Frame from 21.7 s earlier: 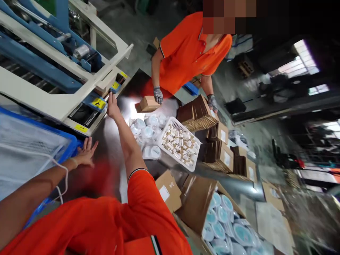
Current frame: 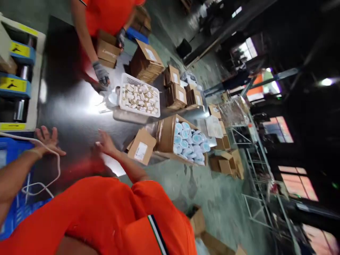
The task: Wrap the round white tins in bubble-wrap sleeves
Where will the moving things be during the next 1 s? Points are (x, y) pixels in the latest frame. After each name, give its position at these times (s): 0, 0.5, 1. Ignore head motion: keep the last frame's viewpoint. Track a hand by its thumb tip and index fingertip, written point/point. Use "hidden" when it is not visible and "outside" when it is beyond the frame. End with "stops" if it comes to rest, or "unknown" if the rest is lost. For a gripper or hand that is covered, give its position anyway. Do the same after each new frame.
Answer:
right hand: (97, 142)/(98, 131) (143, 155)/(146, 150) (146, 159)/(148, 162)

